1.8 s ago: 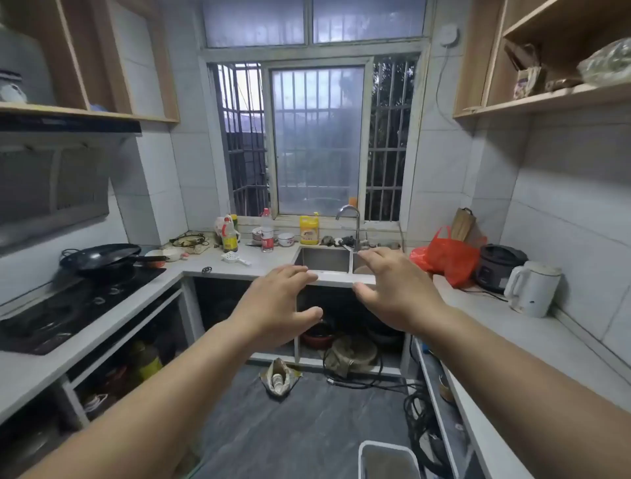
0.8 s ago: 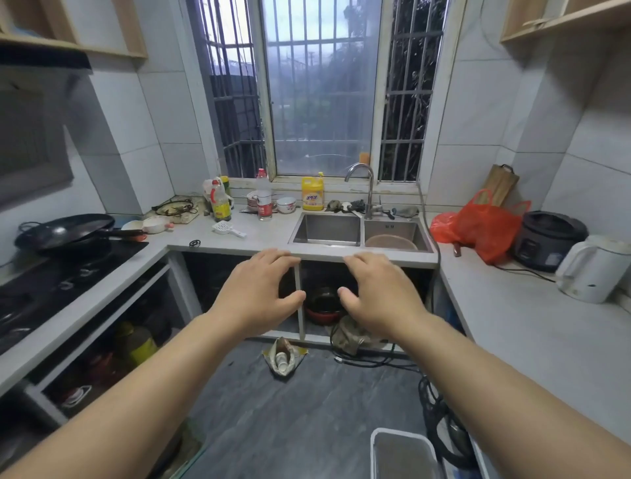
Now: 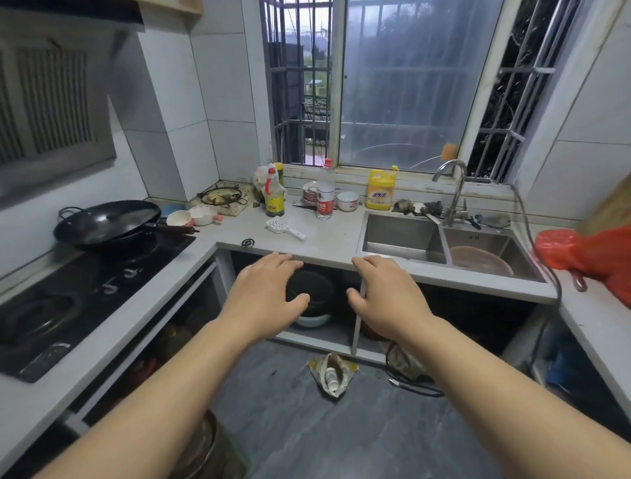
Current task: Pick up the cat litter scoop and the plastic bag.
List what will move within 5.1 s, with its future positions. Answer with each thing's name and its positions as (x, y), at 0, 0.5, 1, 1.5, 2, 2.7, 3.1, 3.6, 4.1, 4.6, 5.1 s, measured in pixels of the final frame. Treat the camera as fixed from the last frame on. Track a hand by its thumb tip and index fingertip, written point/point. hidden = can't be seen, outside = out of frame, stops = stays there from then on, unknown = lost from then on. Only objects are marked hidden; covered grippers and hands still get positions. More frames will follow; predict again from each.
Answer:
white slotted cat litter scoop: (284, 228) (284, 228) (284, 228) (284, 228) (284, 227) (282, 233) (292, 224) (333, 224) (432, 256) (576, 286) outside
left hand: (309, 292)/(301, 256) (300, 252)/(295, 232) (300, 227)/(294, 216) (287, 225)/(284, 218) (283, 231)/(283, 227) (280, 230)/(279, 227) (294, 224)/(293, 227) (333, 222)/(337, 224) (424, 259)/(430, 264) (563, 287)/(564, 303) outside
right hand: (347, 286)/(352, 263) (322, 244)/(326, 228) (318, 220)/(320, 213) (304, 216)/(309, 215) (300, 228)/(302, 229) (297, 230)/(300, 234) (302, 228)/(306, 229) (332, 233)/(338, 236) (423, 266)/(427, 278) (571, 311)/(585, 316) outside

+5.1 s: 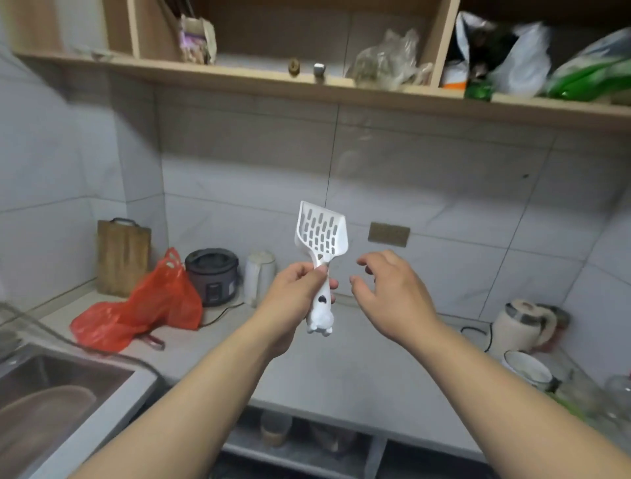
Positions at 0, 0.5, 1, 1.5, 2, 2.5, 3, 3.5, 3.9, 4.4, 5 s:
white slotted cat litter scoop: (321, 257) (435, 179) (511, 138) (497, 120) (498, 118) (499, 106) (497, 106) (480, 128) (451, 210) (436, 356) outside
clear thin plastic bag: (523, 61) (523, 61) (523, 61) (523, 61) (523, 61) (521, 65) (537, 58) (563, 51) (529, 163) (503, 302) (415, 420)
left hand: (323, 268)/(327, 281) (423, 192)/(424, 207) (490, 153)/(490, 167) (490, 133)/(488, 144) (490, 127)/(486, 139) (489, 115)/(486, 125) (490, 114)/(484, 123) (477, 142)/(474, 149) (446, 226)/(445, 230) (425, 369)/(427, 369) outside
right hand: (355, 274)/(359, 261) (451, 203)/(450, 191) (521, 151)/(518, 141) (531, 118)/(534, 108) (532, 97)/(538, 87) (512, 88)/(531, 62) (545, 69)/(538, 72) (577, 69)/(570, 71) (541, 193)/(531, 196) (516, 327)/(506, 324) (436, 433)/(423, 421)

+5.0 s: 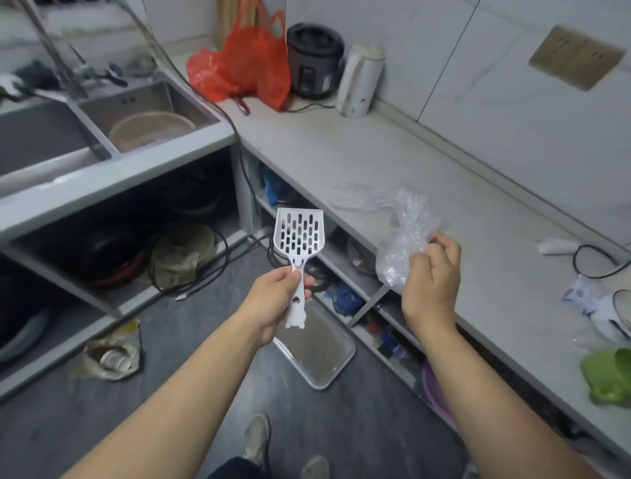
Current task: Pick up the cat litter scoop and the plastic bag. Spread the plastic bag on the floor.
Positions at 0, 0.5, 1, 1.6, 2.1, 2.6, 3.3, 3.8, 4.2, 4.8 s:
white slotted cat litter scoop: (298, 256) (280, 306) (296, 338) (306, 354) stops
clear thin plastic bag: (404, 233) (348, 283) (344, 316) (345, 335) (343, 337) (325, 332) (283, 334) (249, 337) (211, 342) (202, 367)
left hand: (296, 274)/(307, 277) (279, 315)/(284, 317) (297, 347)/(304, 347) (311, 356)/(313, 356) (312, 349)/(312, 352) (307, 340)/(305, 339) (243, 326)/(244, 327) (214, 343)/(214, 345) (184, 360)/(184, 363) (204, 350)/(207, 344)
right hand: (421, 257)/(417, 244) (371, 300)/(372, 289) (361, 324)/(358, 321) (355, 343)/(354, 336) (352, 345)/(350, 337) (336, 336)/(331, 328) (295, 328)/(287, 329) (270, 323)/(263, 326) (231, 315)/(240, 306) (216, 359)/(215, 360)

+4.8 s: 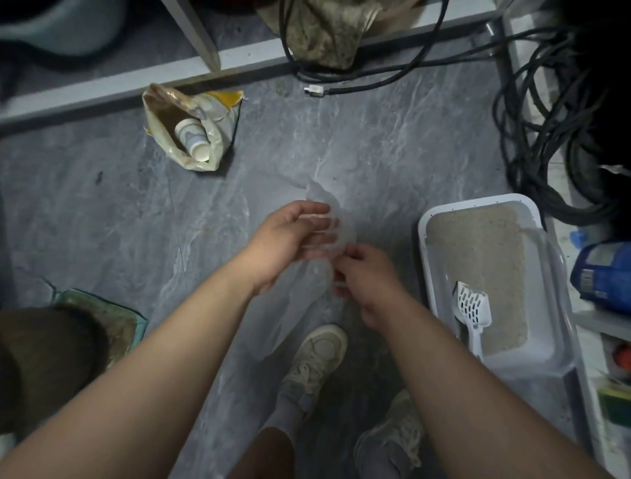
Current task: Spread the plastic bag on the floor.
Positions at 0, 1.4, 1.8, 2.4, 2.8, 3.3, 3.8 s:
clear thin plastic bag: (296, 262) (342, 276) (332, 261) (353, 280) (355, 293) (344, 277) (340, 284)
left hand: (315, 224)/(328, 215) (318, 192)/(325, 211) (313, 207)/(307, 166) (320, 307)/(348, 241) (339, 277)/(355, 261) (326, 281)/(337, 238) (324, 266)/(333, 256)
right hand: (329, 254)/(327, 257) (347, 302)/(359, 250) (342, 299)/(356, 245) (353, 298)/(368, 247) (363, 276)/(366, 255) (347, 300)/(345, 269) (351, 247)/(345, 238)

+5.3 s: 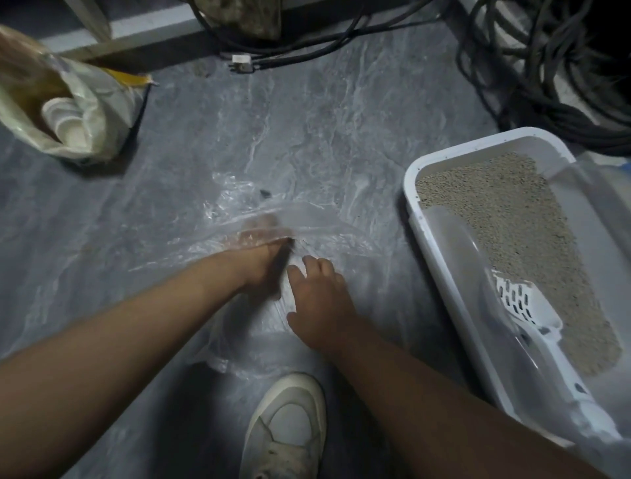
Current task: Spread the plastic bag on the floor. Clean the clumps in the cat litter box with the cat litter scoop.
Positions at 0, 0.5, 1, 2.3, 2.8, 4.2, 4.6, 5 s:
white slotted cat litter scoop: (540, 328) (540, 328) (540, 328) (532, 321) (562, 325) (575, 342) (544, 310) (519, 276)
clear thin plastic bag: (276, 281) (286, 293) (304, 298) (345, 307) stops
left hand: (282, 294)/(287, 241) (284, 270)/(303, 251) (323, 293)/(326, 230) (487, 228)/(424, 263) (496, 231)/(434, 261) (474, 228)/(446, 270) (475, 225)/(446, 270) (492, 220)/(445, 267)
right hand: (295, 310)/(293, 278) (328, 292)/(323, 266) (343, 280)/(343, 245) (548, 335)/(595, 345) (616, 357)/outside (614, 358)/(626, 375) (569, 326)/(582, 350) (541, 290)/(549, 316)

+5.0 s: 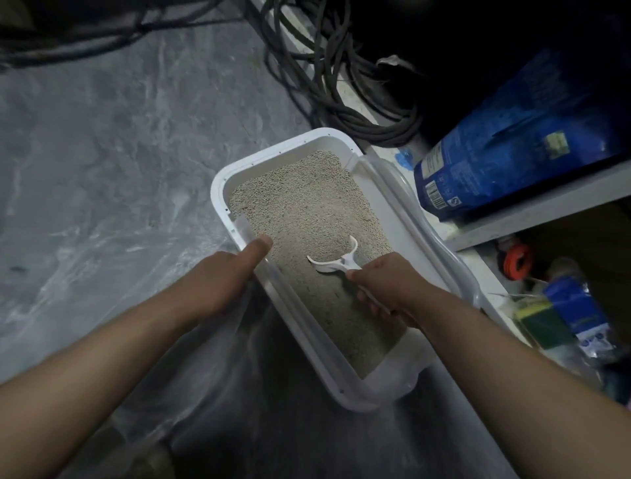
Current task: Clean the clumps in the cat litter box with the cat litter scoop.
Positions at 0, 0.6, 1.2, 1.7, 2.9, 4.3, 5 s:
white slotted cat litter scoop: (342, 262) (312, 231) (338, 240) (340, 246) (351, 240) (198, 312) (209, 305)
clear thin plastic bag: (163, 360) (163, 360) (163, 360) (163, 360) (163, 360) (115, 361) (104, 324)
left hand: (269, 229)/(266, 274) (264, 235)/(263, 277) (269, 236)/(269, 279) (273, 238)/(269, 280) (269, 236)/(268, 287) (105, 304)/(140, 270) (27, 283)/(67, 245)
right hand: (349, 274)/(357, 295) (315, 245)/(321, 261) (338, 272)/(352, 297) (341, 276)/(348, 299) (345, 271)/(351, 291) (209, 356)/(223, 373) (223, 337)/(233, 346)

